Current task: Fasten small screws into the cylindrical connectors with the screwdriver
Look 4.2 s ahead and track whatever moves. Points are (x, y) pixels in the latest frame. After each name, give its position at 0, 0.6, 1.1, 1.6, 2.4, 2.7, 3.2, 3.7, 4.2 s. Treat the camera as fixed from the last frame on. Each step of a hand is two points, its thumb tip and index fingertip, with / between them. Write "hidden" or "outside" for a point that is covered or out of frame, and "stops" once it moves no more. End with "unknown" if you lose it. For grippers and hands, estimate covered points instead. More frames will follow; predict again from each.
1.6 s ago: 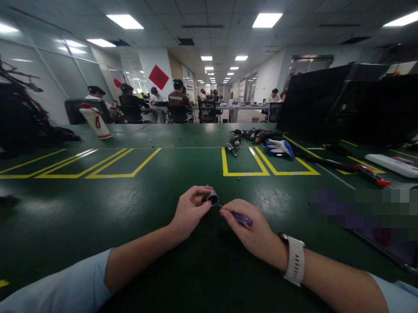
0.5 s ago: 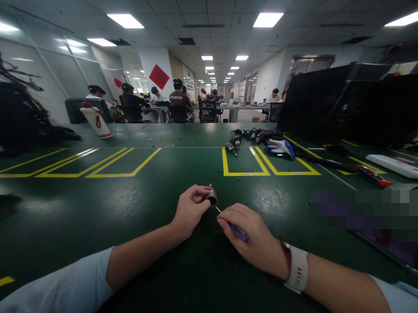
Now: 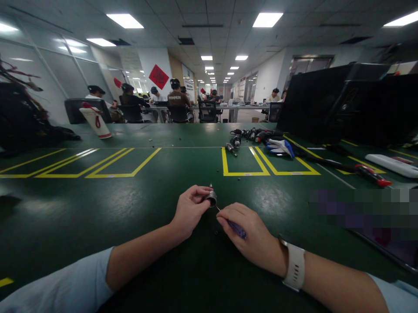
purple-handled screwdriver: (234, 227) (245, 213) (244, 216) (241, 216) (237, 224) (242, 203) (226, 174) (227, 181) (219, 180)
cylindrical metal connector: (212, 199) (211, 196) (211, 196) (213, 198) (212, 199) (199, 181) (202, 172) (199, 176) (198, 177)
left hand: (213, 201)/(209, 196) (213, 198)/(210, 190) (214, 199)/(211, 188) (214, 201)/(214, 190) (212, 198)/(213, 193) (207, 191)/(203, 172) (208, 176)/(204, 171) (208, 179)/(204, 179) (208, 179)/(202, 180)
right hand: (221, 222)/(214, 223) (227, 210)/(229, 229) (227, 213)/(227, 229) (228, 213)/(221, 216) (223, 221)/(215, 218) (229, 199)/(224, 203) (224, 168)/(223, 172) (217, 179)/(214, 181) (217, 178)/(212, 181)

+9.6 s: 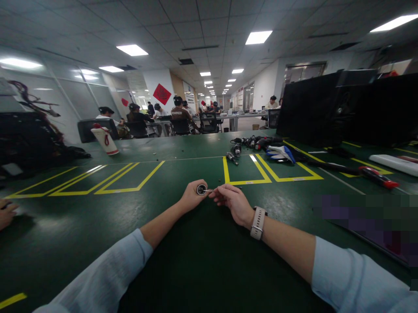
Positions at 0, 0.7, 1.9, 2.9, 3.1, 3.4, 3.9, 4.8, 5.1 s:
left hand: (212, 192)/(206, 192) (212, 192)/(206, 193) (212, 192)/(206, 194) (212, 194)/(208, 195) (213, 194)/(208, 195) (213, 194)/(208, 194) (212, 196)/(209, 196) (214, 199)/(210, 200) (215, 200)/(210, 200)

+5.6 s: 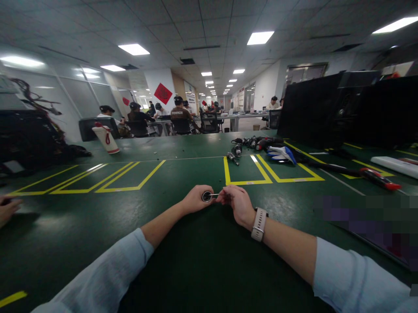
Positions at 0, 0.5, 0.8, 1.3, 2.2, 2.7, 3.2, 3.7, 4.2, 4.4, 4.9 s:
purple-handled screwdriver: (225, 196) (227, 196) (223, 197) (227, 196) (230, 189) (220, 198) (240, 173) (259, 175) (239, 179) (227, 181) (230, 162)
cylindrical metal connector: (206, 197) (206, 197) (207, 197) (207, 197) (205, 193) (214, 199) (240, 172) (255, 173) stops
left hand: (215, 201)/(211, 201) (216, 202)/(211, 202) (217, 203)/(213, 202) (217, 203)/(212, 202) (219, 199)/(209, 197) (217, 211)/(217, 198) (214, 190)/(207, 169) (213, 190)/(212, 177) (214, 191)/(214, 181) stops
right hand: (223, 188)/(222, 195) (225, 188)/(223, 194) (222, 190)/(221, 198) (225, 189)/(223, 195) (232, 182)/(231, 188) (212, 205)/(213, 197) (238, 174)/(241, 172) (260, 175)/(260, 173) (238, 177)/(235, 175) (224, 184)/(224, 182) (230, 165)/(230, 160)

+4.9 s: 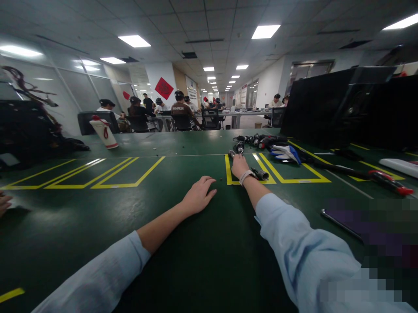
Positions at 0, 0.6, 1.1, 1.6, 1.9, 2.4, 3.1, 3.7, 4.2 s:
purple-handled screwdriver: (232, 160) (233, 159) (231, 185) (236, 193) (233, 178) (210, 172) (231, 248) (277, 220) (267, 217)
cylindrical metal connector: (233, 156) (224, 161) (218, 183) (224, 195) (216, 203) (207, 193) (196, 194) (221, 220) (226, 226)
left hand: (216, 191)/(217, 182) (215, 190)/(215, 182) (209, 183)/(206, 172) (222, 206)/(225, 192) (220, 202)/(222, 190) (211, 194)/(212, 187) (203, 193)/(199, 184) (219, 223)/(217, 205) (225, 231)/(222, 210)
right hand: (233, 163)/(232, 159) (227, 165)/(229, 162) (232, 182)/(225, 183) (235, 193)/(226, 193) (230, 181)/(227, 178) (206, 174)/(207, 172) (229, 254)/(221, 249) (259, 216)/(260, 237) (254, 213)/(260, 233)

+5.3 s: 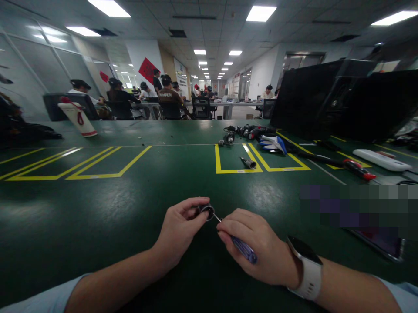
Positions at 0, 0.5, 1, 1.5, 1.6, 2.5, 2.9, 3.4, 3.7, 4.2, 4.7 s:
purple-handled screwdriver: (240, 245) (240, 248) (239, 253) (239, 253) (240, 253) (241, 246) (243, 246) (243, 242) (242, 241) (242, 241) (245, 226)
right hand: (224, 240)/(214, 237) (225, 243)/(214, 239) (224, 242)/(216, 238) (223, 243)/(216, 238) (224, 244)/(216, 238) (225, 240)/(216, 238) (226, 240)/(217, 239) (226, 238)/(216, 237) (225, 237)/(215, 236) (225, 236)/(215, 235) (227, 224)/(217, 225)

